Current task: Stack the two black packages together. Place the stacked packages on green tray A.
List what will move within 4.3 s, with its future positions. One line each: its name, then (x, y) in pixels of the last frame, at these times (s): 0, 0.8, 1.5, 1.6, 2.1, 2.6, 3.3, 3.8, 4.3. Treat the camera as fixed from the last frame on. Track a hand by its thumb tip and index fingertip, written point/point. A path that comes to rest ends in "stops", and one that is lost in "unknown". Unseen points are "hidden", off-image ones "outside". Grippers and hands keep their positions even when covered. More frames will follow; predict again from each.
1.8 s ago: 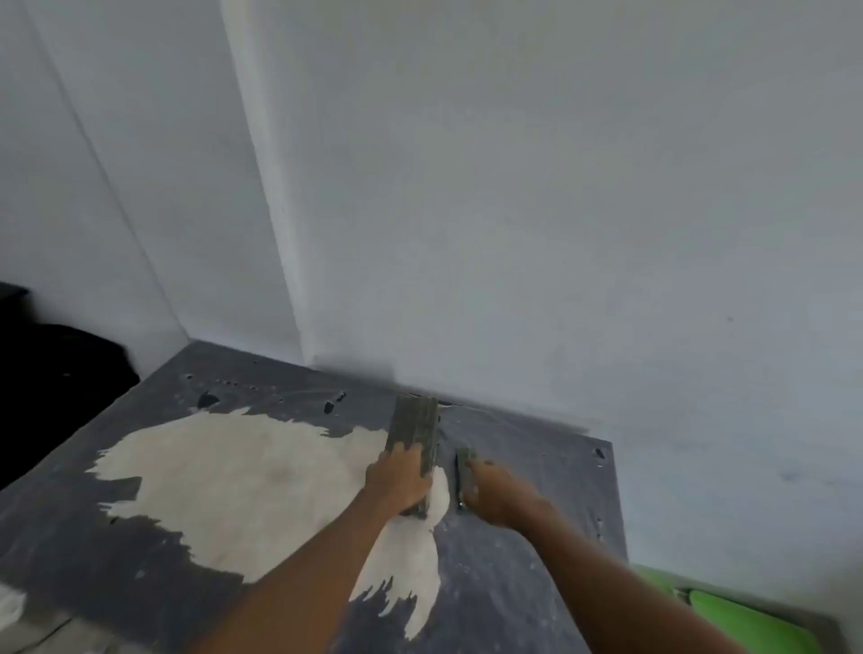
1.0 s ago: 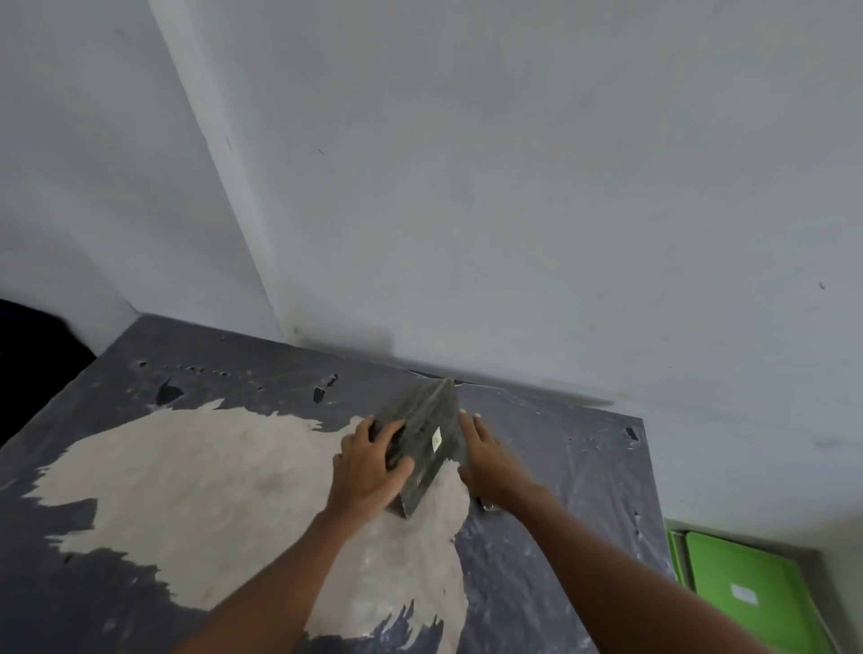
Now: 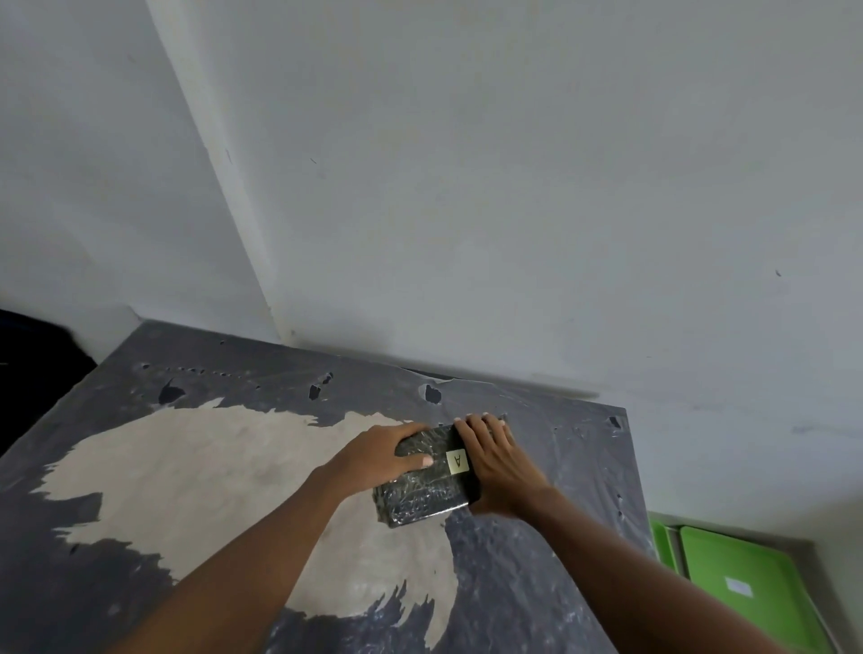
large black wrapped package labeled A: (430, 475) (451, 462) (463, 515) (466, 520) (476, 527) (535, 559) (700, 539) (847, 564) (817, 584)
left hand: (432, 459)/(432, 430) (428, 468)/(430, 480) (413, 543)/(456, 459) (416, 558)/(457, 471) (442, 576)/(465, 492) (515, 634)/(509, 536) (673, 616)/(684, 497) (834, 631)/(810, 513) (816, 635)/(788, 538)
right hand: (461, 505)/(457, 420) (424, 509)/(481, 439) (495, 587)/(472, 482) (502, 592)/(477, 487) (509, 581)/(498, 501) (566, 637)/(585, 531) (762, 638)/(771, 523) outside outside

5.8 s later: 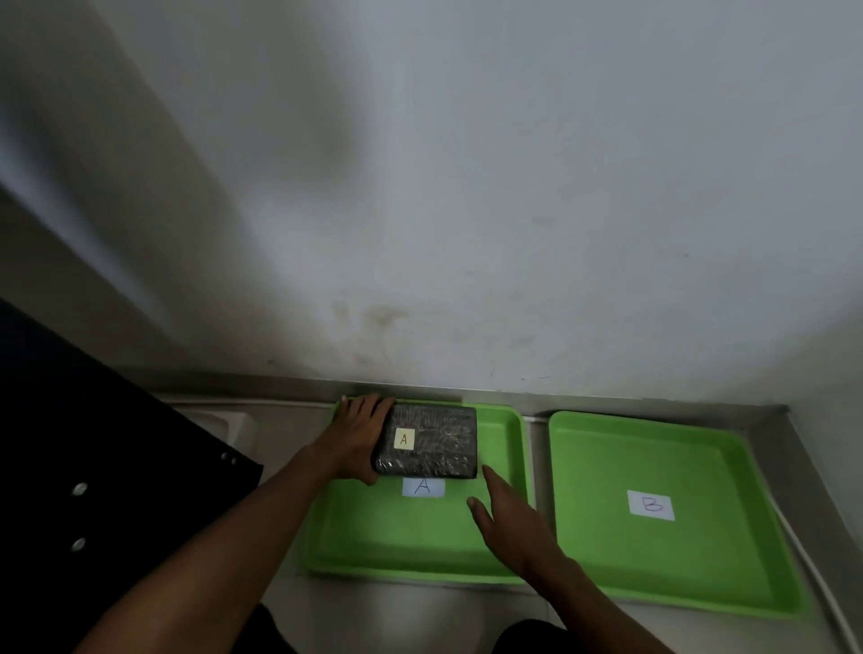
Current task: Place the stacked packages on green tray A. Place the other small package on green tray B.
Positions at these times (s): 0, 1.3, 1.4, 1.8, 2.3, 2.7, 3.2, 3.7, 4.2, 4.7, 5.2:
large black wrapped package labeled A: (425, 440) (403, 435) stops
left hand: (380, 478)/(390, 397) (340, 502)/(357, 413) (311, 532)/(338, 406) unknown
right hand: (470, 498)/(485, 463) (479, 547)/(499, 472) (506, 578)/(529, 469) unknown

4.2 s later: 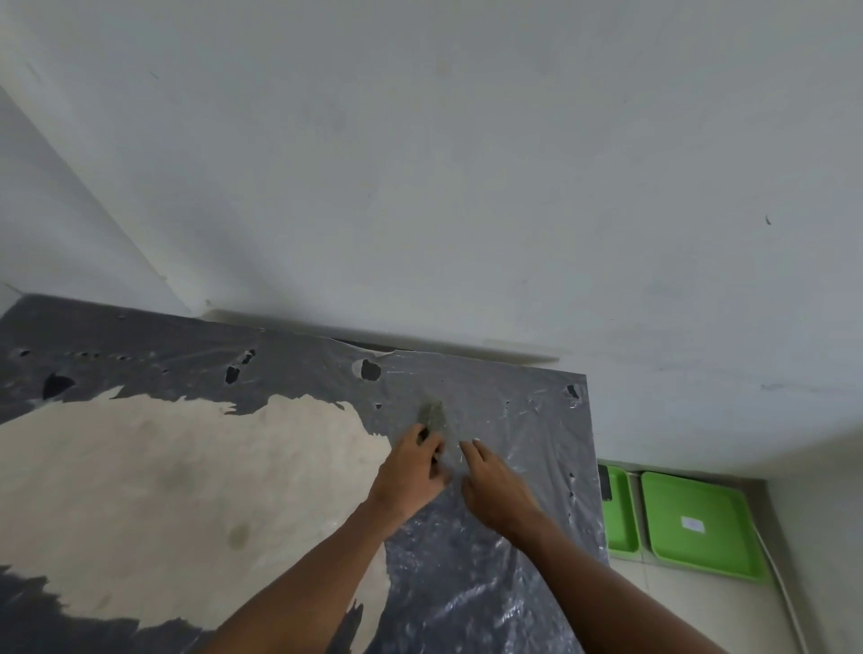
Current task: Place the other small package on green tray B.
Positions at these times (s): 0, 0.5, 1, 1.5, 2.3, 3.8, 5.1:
small narrow dark package labeled B: (431, 426) (478, 394) (556, 351) (578, 347) (665, 457) outside (706, 525)
left hand: (449, 466)/(444, 450) (442, 368)/(461, 379) (541, 360)/(508, 324) (579, 337)/(599, 305) (669, 466)/(669, 449) outside (681, 530)/(680, 514)
right hand: (469, 475)/(464, 443) (503, 421)/(505, 372) (586, 396)/(601, 355) (633, 399)/(671, 310) (728, 505)/(731, 458) outside (720, 533)/(716, 519)

